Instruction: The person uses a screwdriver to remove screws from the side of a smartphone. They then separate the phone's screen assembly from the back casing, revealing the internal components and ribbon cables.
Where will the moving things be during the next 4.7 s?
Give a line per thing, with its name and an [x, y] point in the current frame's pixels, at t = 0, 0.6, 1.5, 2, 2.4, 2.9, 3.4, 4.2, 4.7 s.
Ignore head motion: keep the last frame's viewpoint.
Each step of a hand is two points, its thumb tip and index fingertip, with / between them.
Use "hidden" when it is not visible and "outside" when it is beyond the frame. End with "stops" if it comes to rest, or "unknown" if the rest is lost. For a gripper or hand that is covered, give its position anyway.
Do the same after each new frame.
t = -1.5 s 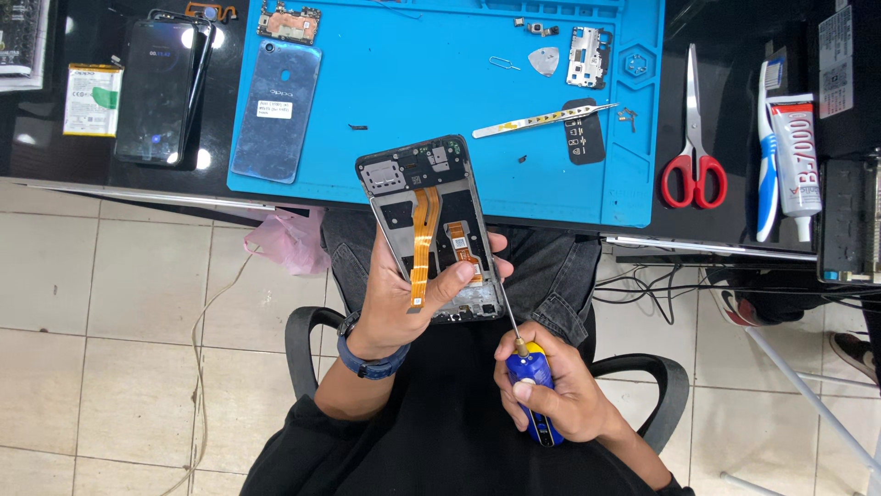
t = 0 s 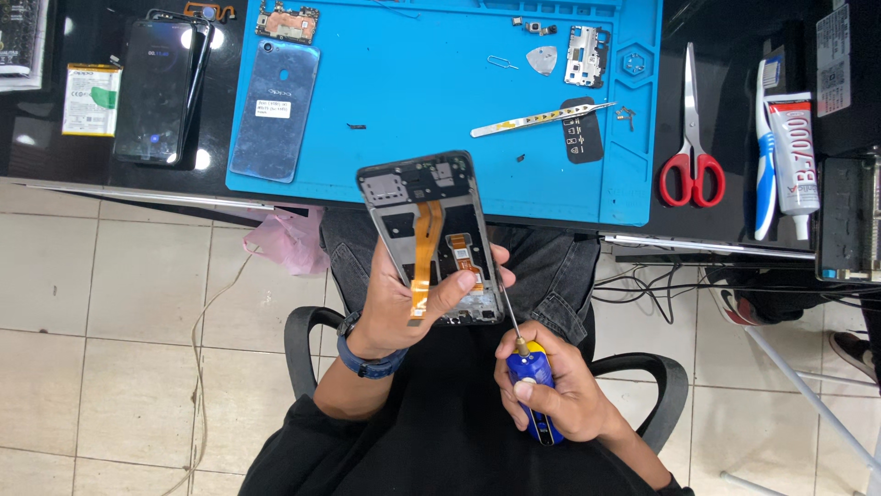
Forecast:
opened smartphone frame with orange ribbon cables: [432, 237] [432, 226] [445, 258] [455, 277] [456, 283] [430, 229] [428, 201] [400, 212] [411, 234]
left hand: [471, 277]/[458, 215] [469, 268]/[453, 207] [481, 290]/[468, 232] [470, 320]/[470, 259] [471, 324]/[479, 269] [456, 264]/[440, 204] [429, 244]/[412, 162] [445, 253]/[431, 190] [459, 262]/[443, 206]
right hand: [514, 386]/[503, 362] [513, 388]/[501, 361] [515, 389]/[505, 363] [518, 393]/[508, 366] [519, 393]/[509, 367] [526, 389]/[515, 362] [532, 375]/[519, 348] [507, 375]/[493, 353] [509, 374]/[496, 353]

